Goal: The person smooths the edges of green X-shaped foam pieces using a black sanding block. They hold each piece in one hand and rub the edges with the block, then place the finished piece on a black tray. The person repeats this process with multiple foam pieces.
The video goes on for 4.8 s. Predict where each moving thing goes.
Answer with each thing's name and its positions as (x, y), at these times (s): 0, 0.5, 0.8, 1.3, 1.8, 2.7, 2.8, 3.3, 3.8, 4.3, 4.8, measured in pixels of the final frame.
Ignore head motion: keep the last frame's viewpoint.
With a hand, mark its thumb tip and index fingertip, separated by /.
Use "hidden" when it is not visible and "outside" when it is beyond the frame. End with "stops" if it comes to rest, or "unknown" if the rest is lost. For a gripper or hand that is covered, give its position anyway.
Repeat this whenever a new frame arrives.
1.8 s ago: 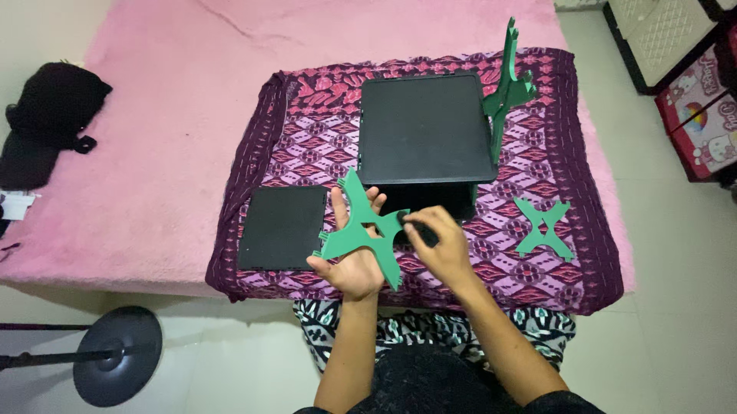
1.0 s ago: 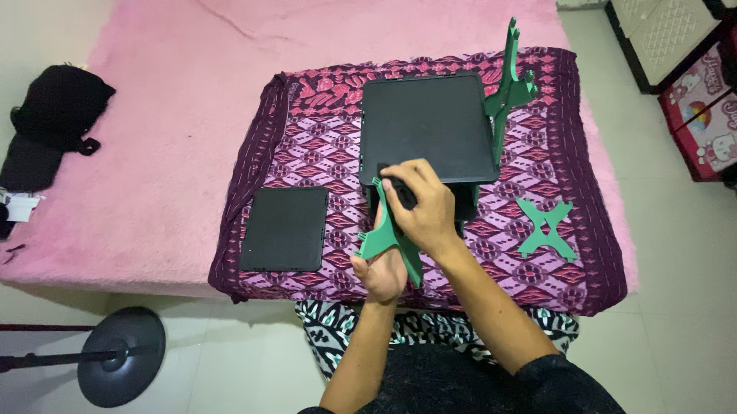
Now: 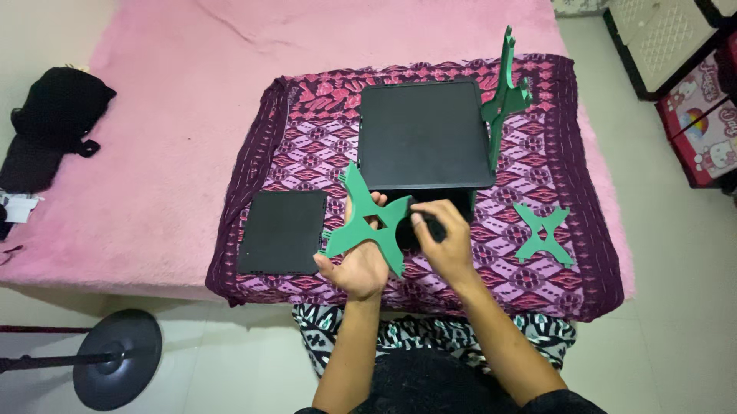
green X-shaped piece: (372, 223) (370, 227) (376, 225) (373, 227) (390, 235) (394, 235) (396, 236) (369, 223) (382, 222) (378, 226) (380, 227)
black cloth-like sanding block: (430, 224) (419, 236) (428, 225) (429, 223) (401, 210) (411, 198) (409, 191) (402, 254) (404, 238) (433, 223) (428, 237)
left hand: (313, 256)/(356, 188) (297, 256)/(354, 190) (310, 258)/(360, 190) (304, 259)/(359, 191) (342, 256)/(387, 199) (349, 262)/(389, 198) (354, 260)/(392, 199) (310, 257)/(353, 190) (337, 257)/(377, 192) (318, 265)/(360, 192) (311, 262)/(361, 193)
right hand: (414, 216)/(415, 206) (406, 229)/(402, 212) (412, 218)/(412, 203) (415, 215)/(416, 203) (386, 206)/(388, 190) (395, 190)/(395, 178) (393, 183)/(395, 170) (385, 251)/(385, 237) (387, 232)/(389, 219) (417, 216)/(419, 206) (414, 229)/(413, 217)

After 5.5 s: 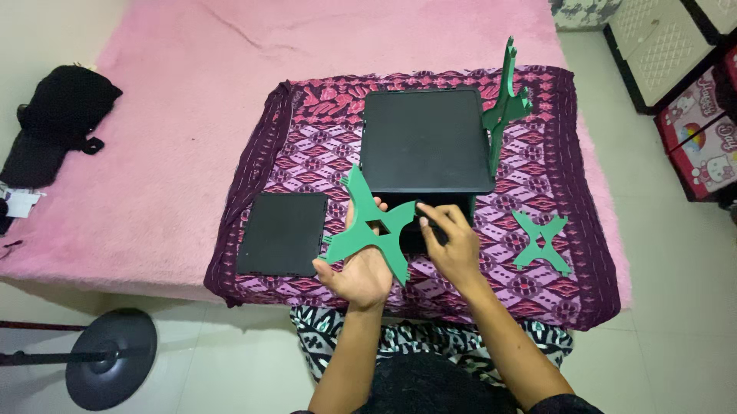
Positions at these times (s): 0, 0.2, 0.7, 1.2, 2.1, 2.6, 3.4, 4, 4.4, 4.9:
green X-shaped piece: (377, 228) (382, 227) (378, 227) (381, 229) (375, 225) (375, 225) (375, 227) (374, 224) (372, 226) (350, 226)
black cloth-like sanding block: (434, 228) (427, 239) (432, 227) (409, 247) (406, 264) (425, 257) (433, 224) (389, 269) (414, 252) (411, 282)
left hand: (311, 263)/(357, 194) (323, 263)/(365, 193) (314, 262)/(359, 191) (325, 259)/(370, 193) (315, 256)/(361, 193) (306, 254)/(357, 192) (306, 258)/(356, 193) (312, 249)/(358, 194) (312, 255)/(354, 195) (290, 262)/(330, 197)
right hand: (421, 220)/(420, 203) (412, 231)/(411, 211) (423, 224)/(418, 198) (401, 246)/(391, 216) (395, 265)/(386, 236) (412, 251)/(408, 230) (421, 217)/(421, 200) (380, 270)/(374, 248) (401, 250)/(398, 235) (399, 282)/(393, 266)

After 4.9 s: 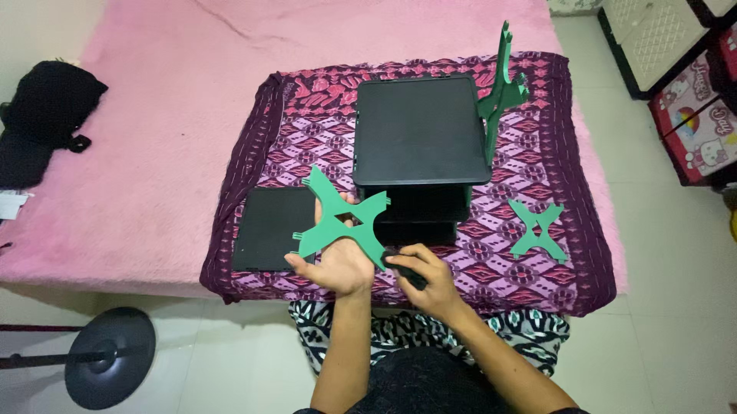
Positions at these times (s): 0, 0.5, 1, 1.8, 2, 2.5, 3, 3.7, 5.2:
green X-shaped piece: (346, 220) (359, 219) (368, 221) (380, 221) stops
black cloth-like sanding block: (409, 274) (400, 238) (426, 252) (405, 253) (387, 250) (406, 238) (390, 261) (409, 251) (422, 248)
left hand: (285, 257)/(324, 191) (299, 254)/(339, 188) (303, 250)/(348, 191) (348, 255)/(364, 197) (359, 246)/(366, 203) (323, 251)/(365, 188) (324, 253)/(345, 191) (333, 252)/(371, 188) (326, 245)/(356, 189)
right hand: (396, 274)/(390, 258) (389, 239)/(381, 223) (414, 251)/(409, 232) (392, 254)/(384, 238) (372, 251)/(360, 236) (394, 237)/(384, 225) (380, 265)/(368, 240) (400, 256)/(389, 227) (410, 245)/(406, 224)

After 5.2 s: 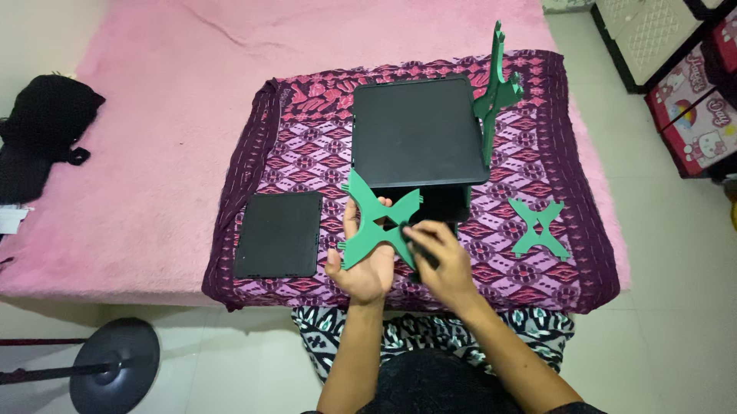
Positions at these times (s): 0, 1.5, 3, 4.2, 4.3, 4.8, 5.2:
green X-shaped piece: (383, 223) (402, 240) (392, 229) (390, 230) (385, 231) (387, 230) (395, 226)
black cloth-like sanding block: (423, 250) (408, 200) (420, 249) (406, 246) (412, 257) (454, 266) (403, 254)
left hand: (327, 250)/(355, 193) (371, 249)/(393, 200) (345, 262)/(371, 201) (336, 252)/(372, 202) (325, 255)/(365, 202) (326, 255)/(358, 200) (344, 249)/(377, 202)
right hand: (410, 247)/(406, 227) (393, 197)/(393, 182) (402, 248)/(400, 232) (395, 246)/(387, 224) (403, 256)/(394, 236) (434, 261)/(428, 246) (387, 252)/(382, 237)

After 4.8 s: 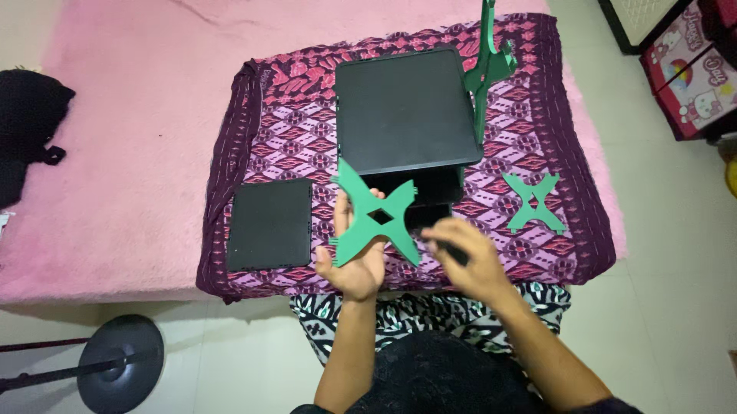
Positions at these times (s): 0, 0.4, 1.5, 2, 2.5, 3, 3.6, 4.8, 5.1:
green X-shaped piece: (379, 216) (387, 211) (383, 214) (379, 213) (393, 220) (385, 211) (371, 214) (415, 238) (420, 243)
black cloth-like sanding block: (449, 248) (396, 241) (413, 232) (462, 218) (442, 203) (388, 246) (439, 235) (464, 247) (471, 255)
left hand: (317, 247)/(347, 186) (335, 239)/(368, 186) (327, 243)/(357, 188) (323, 243)/(346, 186) (322, 243)/(359, 189) (344, 255)/(358, 192) (310, 251)/(328, 191) (368, 232)/(411, 206) (384, 233)/(412, 207)
right hand: (429, 244)/(422, 230) (380, 240)/(374, 224) (396, 232)/(394, 217) (441, 216)/(442, 204) (426, 198)/(428, 184) (370, 244)/(367, 228) (424, 196)/(411, 196) (441, 221)/(449, 239) (445, 222)/(443, 241)

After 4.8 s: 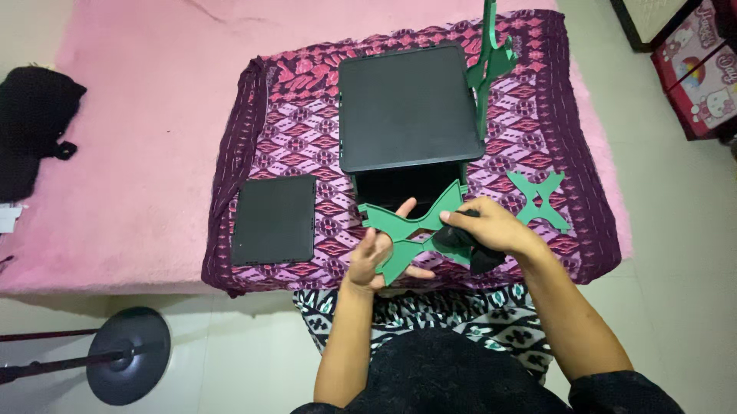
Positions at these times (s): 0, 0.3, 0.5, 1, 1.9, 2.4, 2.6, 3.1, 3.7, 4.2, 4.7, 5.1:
green X-shaped piece: (417, 235) (422, 240) (420, 235) (406, 220) (395, 219) (394, 222) (396, 224) (398, 231) (396, 231) (390, 224) (380, 227) (380, 229)
black cloth-like sanding block: (466, 244) (473, 252) (469, 249) (487, 218) (423, 231) (418, 245) (425, 233) (438, 209) (430, 218) (410, 256) (402, 240) (408, 225)
left hand: (370, 228)/(414, 202) (386, 229)/(415, 204) (385, 222)/(424, 202) (369, 215)/(400, 189) (373, 218)/(394, 199) (370, 220)/(396, 202) (373, 221)/(398, 203) (366, 225)/(398, 204) (364, 226)/(398, 204) (363, 220)/(391, 200) (357, 223)/(385, 204) (352, 224)/(381, 204)
right hand: (444, 218)/(452, 236) (447, 219)/(445, 238) (447, 214)/(443, 234) (482, 199)/(476, 190) (407, 236)/(408, 225) (404, 248)/(401, 235) (412, 231)/(413, 221) (425, 209)/(426, 199) (414, 217)/(414, 207) (394, 256)/(394, 246) (388, 242)/(389, 231) (390, 224)/(393, 213)

